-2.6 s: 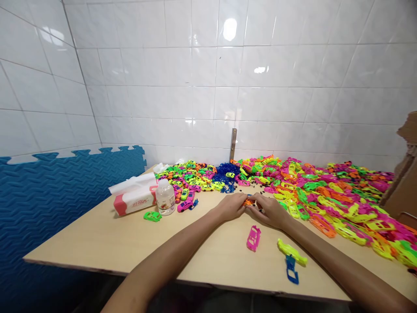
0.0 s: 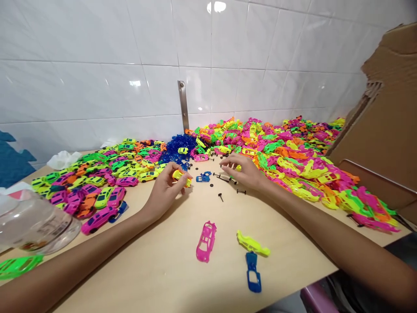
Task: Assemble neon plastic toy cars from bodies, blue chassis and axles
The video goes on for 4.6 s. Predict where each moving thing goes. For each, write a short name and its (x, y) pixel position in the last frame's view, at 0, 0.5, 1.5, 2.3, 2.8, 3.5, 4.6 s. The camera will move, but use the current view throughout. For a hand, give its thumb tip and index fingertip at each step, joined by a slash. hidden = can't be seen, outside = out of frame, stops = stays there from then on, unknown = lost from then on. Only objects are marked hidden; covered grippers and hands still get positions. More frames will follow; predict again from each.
orange and yellow toy car: (182, 177) (180, 174) (191, 177) (194, 191) (191, 191) hidden (194, 186)
black axle with two wheels: (241, 191) (242, 200) (243, 230) stops
black axle with two wheels: (220, 177) (220, 177) (215, 171) (201, 190) (199, 187) hidden hidden
black axle with two wheels: (233, 181) (233, 181) hidden hidden (217, 194) hidden (218, 194)
left hand: (190, 174)/(184, 175) (188, 173)/(185, 171) (197, 180)/(196, 179) (202, 190)/(206, 196) (204, 190)/(206, 194) (197, 197)/(200, 200) (199, 184)/(197, 192)
right hand: (224, 166)/(220, 165) (227, 170)/(228, 170) (216, 176)/(215, 167) (204, 196)/(200, 186) (204, 196)/(200, 187) (202, 204)/(196, 195) (201, 194)/(198, 181)

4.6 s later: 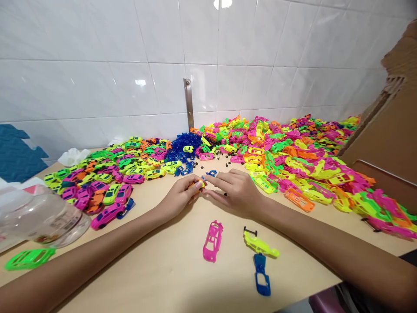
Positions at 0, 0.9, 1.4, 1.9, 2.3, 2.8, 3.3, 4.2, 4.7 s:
black axle with two wheels: (225, 193) (226, 194) (227, 194) (221, 189) (217, 185) hidden hidden hidden hidden
left hand: (206, 182)/(203, 191) (206, 183)/(203, 192) (200, 174)/(204, 187) (212, 194)/(217, 188) (208, 185)/(213, 175) (211, 189)/(212, 179) (210, 191)/(212, 179) (205, 186)/(203, 173) (198, 185)/(200, 173)
right hand: (208, 193)/(205, 179) (211, 189)/(206, 180) (210, 190)/(203, 176) (210, 194)/(206, 187) (216, 191)/(213, 183) (217, 189)/(210, 184) (217, 192)/(209, 187) (217, 189)/(208, 184) (218, 186)/(213, 184)

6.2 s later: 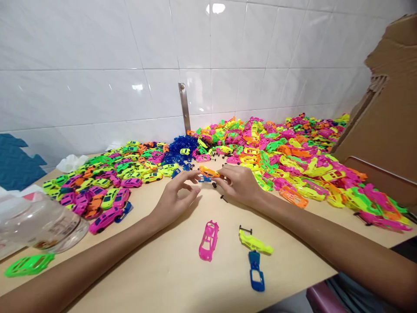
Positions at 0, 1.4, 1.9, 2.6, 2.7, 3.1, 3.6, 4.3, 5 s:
orange and yellow toy car: (208, 172) (205, 182) (204, 186) (201, 184) stops
left hand: (200, 188)/(204, 173) (203, 191)/(209, 180) (200, 195)/(206, 180) (201, 195)/(203, 183) (202, 195)/(201, 180) (201, 188)/(199, 186) (203, 189)/(199, 186) (204, 187)/(200, 185) (203, 185)/(202, 183)
right hand: (215, 178)/(218, 181) (219, 177)/(212, 178) (213, 188)/(204, 180) (203, 193)/(201, 179) (201, 197)/(201, 182) (202, 190)/(202, 177) (205, 189)/(204, 184) (208, 184)/(208, 183) (207, 187)/(207, 183)

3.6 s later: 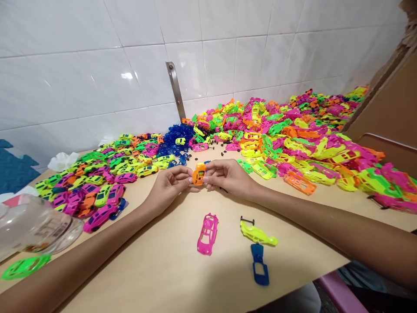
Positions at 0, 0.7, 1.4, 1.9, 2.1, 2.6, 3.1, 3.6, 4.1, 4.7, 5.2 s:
left hand: (198, 180)/(195, 177) (200, 178)/(196, 176) (199, 176)/(198, 173) (204, 184)/(203, 176) (205, 186)/(206, 177) (199, 186)/(206, 174) (194, 182)/(197, 175) (191, 184)/(194, 183) (191, 184)/(197, 178) (189, 183)/(198, 178) (191, 178)/(194, 170)
right hand: (200, 181)/(200, 174) (205, 174)/(204, 174) (204, 177)/(204, 173) (203, 182)/(204, 179) (205, 183)/(204, 183) (207, 184)/(204, 185) (207, 186)/(202, 186) (205, 186)/(197, 183) (204, 188)/(199, 187) (207, 185)/(204, 189) (205, 179)/(194, 180)

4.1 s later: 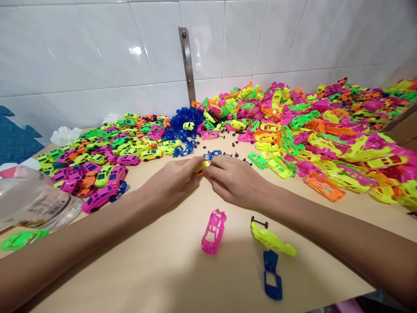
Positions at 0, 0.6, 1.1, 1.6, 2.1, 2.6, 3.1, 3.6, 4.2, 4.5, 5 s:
orange and yellow toy car: (204, 166) (203, 168) (200, 168) (200, 167) (199, 168) (202, 164) (202, 163) (200, 150) (206, 142) (200, 148) (203, 148)
left hand: (198, 175)/(205, 169) (196, 173)/(206, 169) (199, 168)/(202, 159) (198, 168)/(204, 169) (198, 172)/(199, 170) (201, 164)/(203, 152) (205, 160)/(204, 157) (195, 147)/(194, 157) (195, 151)/(202, 142) (200, 155)/(201, 154) (197, 157)/(200, 155)
right hand: (212, 180)/(206, 179) (215, 177)/(211, 181) (214, 171)/(201, 170) (211, 169)/(203, 169) (210, 169)/(204, 169) (211, 175)/(207, 172) (205, 174)/(206, 167) (205, 160)/(206, 160) (214, 144)/(216, 157) (210, 149)/(210, 161) (208, 154)/(210, 163)

